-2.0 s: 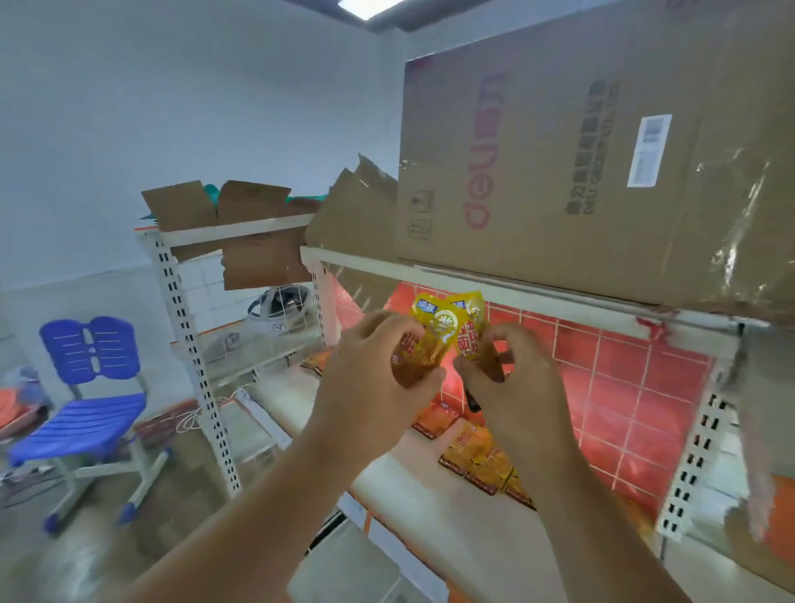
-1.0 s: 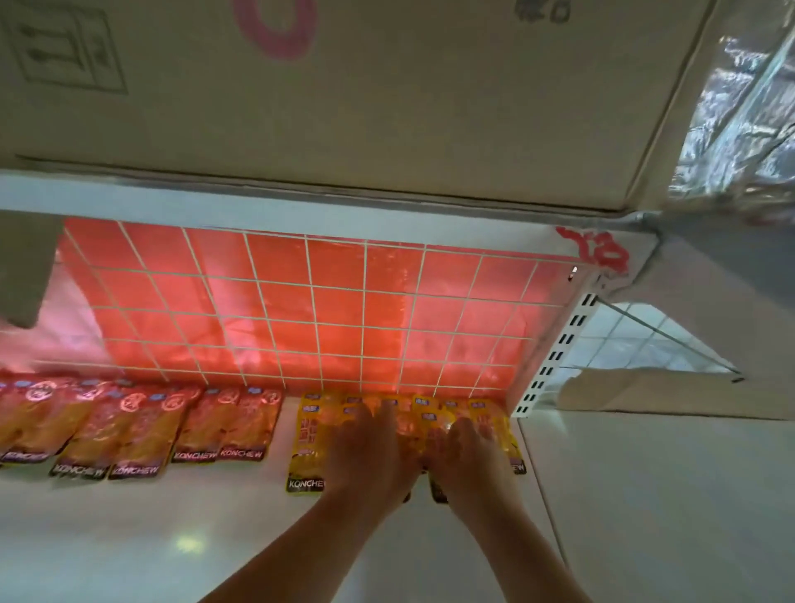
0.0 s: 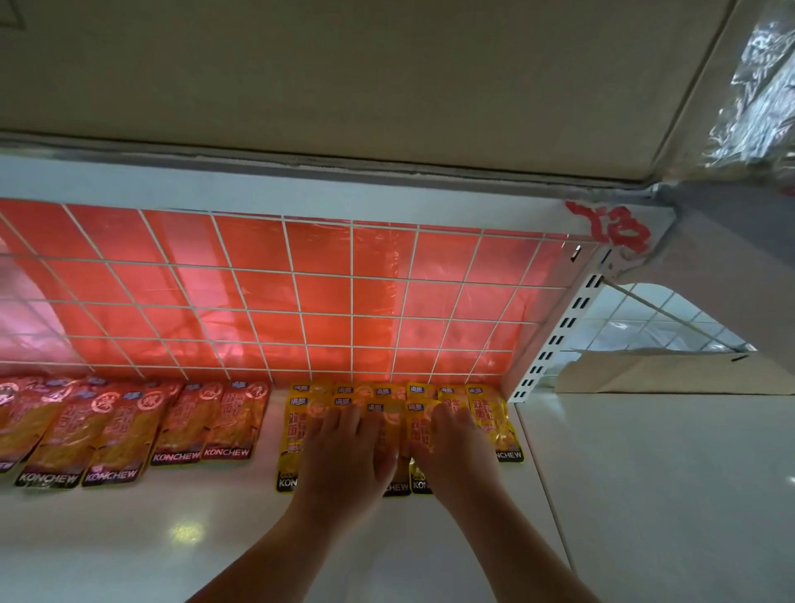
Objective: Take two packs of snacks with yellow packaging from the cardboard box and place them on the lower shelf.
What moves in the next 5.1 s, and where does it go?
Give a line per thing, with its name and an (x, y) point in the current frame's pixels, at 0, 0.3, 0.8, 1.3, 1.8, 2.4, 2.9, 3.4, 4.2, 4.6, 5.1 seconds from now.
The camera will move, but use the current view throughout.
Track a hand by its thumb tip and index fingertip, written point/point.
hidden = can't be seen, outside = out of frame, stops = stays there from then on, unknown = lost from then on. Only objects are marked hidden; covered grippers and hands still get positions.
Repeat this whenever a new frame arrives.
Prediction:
yellow snack pack: (395, 445) (394, 448) (380, 469) stops
left hand: (391, 448)/(373, 425) (393, 448)/(378, 426) (403, 402)/(396, 366) (459, 278)/(482, 196) unknown
right hand: (406, 435)/(428, 417) (408, 443)/(420, 412) (407, 390)/(417, 362) (550, 240)/(553, 178) unknown

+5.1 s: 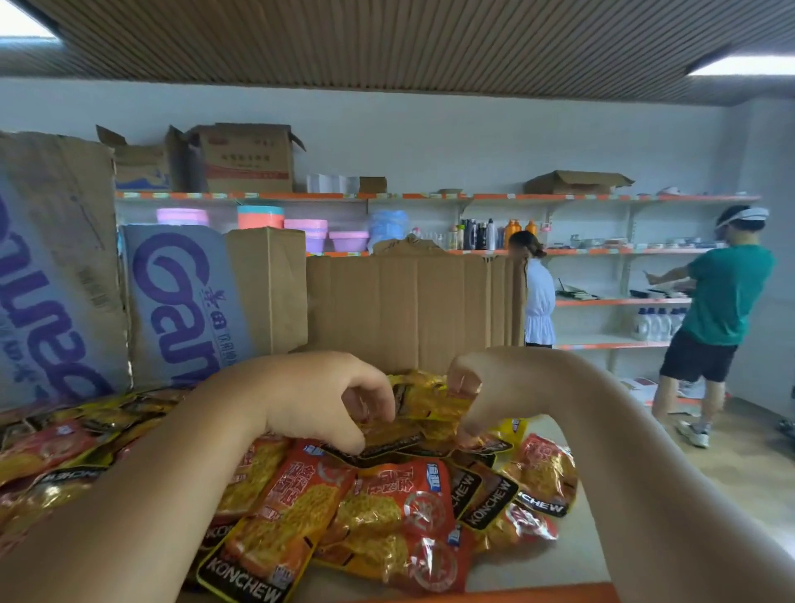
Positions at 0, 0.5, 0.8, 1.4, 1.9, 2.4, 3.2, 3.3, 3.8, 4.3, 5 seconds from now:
yellow snack pack: hidden (397, 415) (385, 412) (353, 414) (353, 403) (253, 399) hidden hidden hidden outside outside
yellow snack pack: (437, 400) (434, 379) (429, 365) (428, 424) (424, 415) (422, 398) hidden hidden hidden outside outside
left hand: (365, 448)/(396, 421) (407, 427)/(390, 425) (392, 440)/(376, 408) (364, 436)/(360, 395) (354, 425)/(355, 386) (261, 434)/(259, 373) unknown
right hand: (458, 436)/(450, 389) (444, 410)/(449, 361) (444, 406)/(434, 343) (449, 409)/(407, 409) (394, 440)/(401, 417) (421, 429)/(407, 372) unknown

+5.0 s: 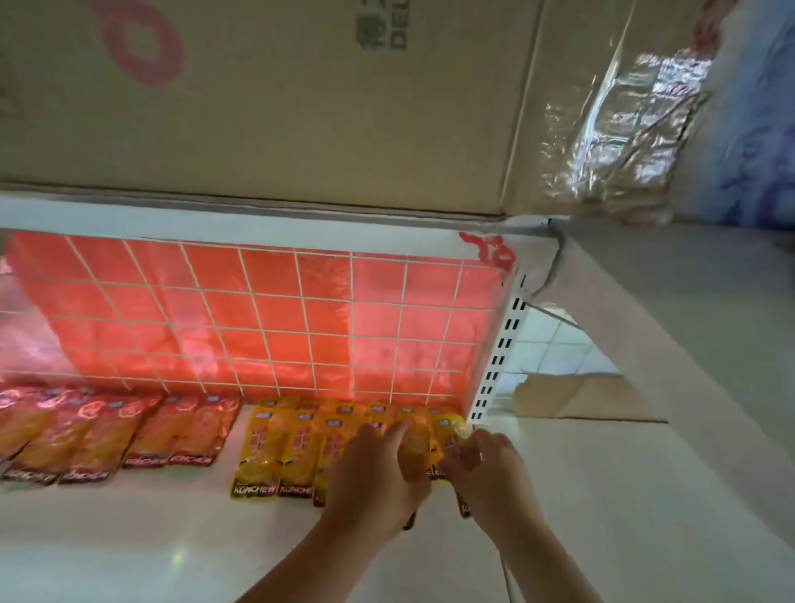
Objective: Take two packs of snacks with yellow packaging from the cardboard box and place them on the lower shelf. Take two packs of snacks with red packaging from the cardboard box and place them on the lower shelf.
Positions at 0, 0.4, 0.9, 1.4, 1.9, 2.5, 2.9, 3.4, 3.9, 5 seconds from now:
yellow snack pack: (414, 450) (419, 460) (418, 472) (421, 466) (410, 459) stops
yellow snack pack: (456, 450) (449, 463) (444, 470) (446, 463) (447, 457) (445, 458) (446, 455) (444, 452) (444, 445) (431, 453)
left hand: (430, 470)/(409, 413) (430, 466)/(417, 428) (418, 479)/(396, 465) (429, 466)/(411, 434) (405, 498)/(387, 451) (411, 499)/(402, 450) (413, 500)/(402, 457) (366, 502)/(359, 452) (337, 499)/(333, 465) (333, 457)/(339, 419)
right hand: (441, 460)/(464, 463) (443, 454)/(463, 463) (445, 457)/(459, 460) (442, 453)/(461, 453) (442, 455)/(459, 451) (441, 454)/(456, 447) (441, 456)/(455, 436) (441, 457)/(456, 432) (440, 461)/(451, 437) (411, 416)/(429, 388)

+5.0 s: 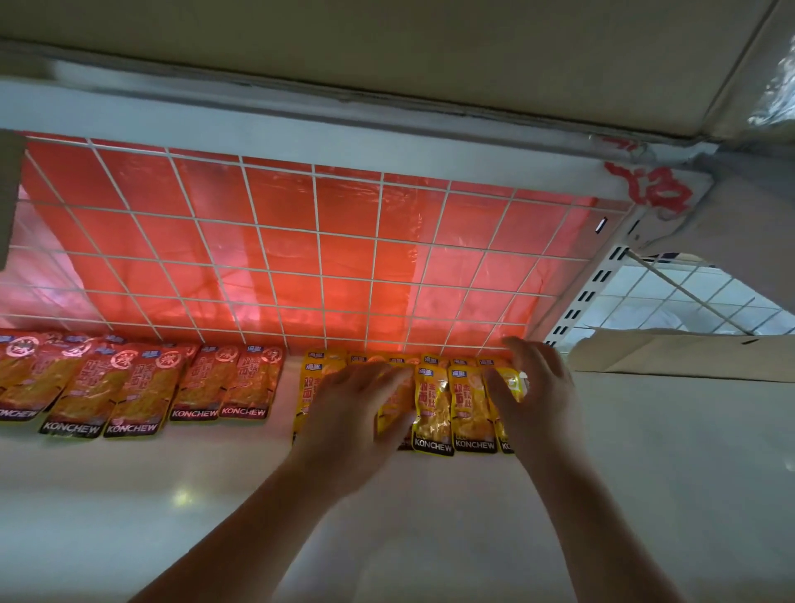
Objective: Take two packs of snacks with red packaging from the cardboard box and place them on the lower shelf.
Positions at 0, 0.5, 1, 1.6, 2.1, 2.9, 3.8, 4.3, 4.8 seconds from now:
left hand: (411, 412)/(410, 372) (738, 131)/outside unknown
right hand: (491, 370)/(502, 342) outside unknown

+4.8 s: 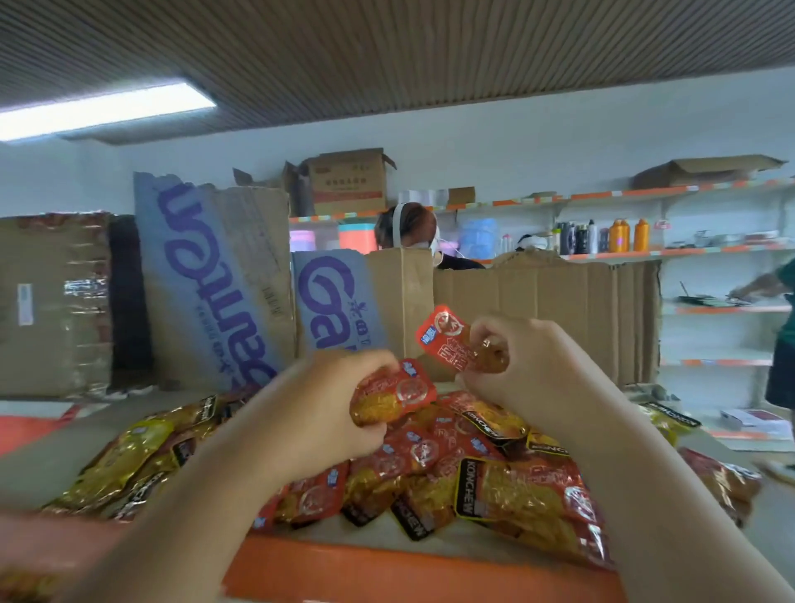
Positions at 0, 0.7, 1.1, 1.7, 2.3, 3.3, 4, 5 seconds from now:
red snack pack: (391, 393) outside outside outside outside outside outside outside
red snack pack: (460, 344) outside outside outside outside outside outside outside
left hand: (392, 434)/(410, 360) outside outside outside outside outside outside outside
right hand: (455, 378)/(474, 355) outside outside outside outside outside outside/(12, 536) outside

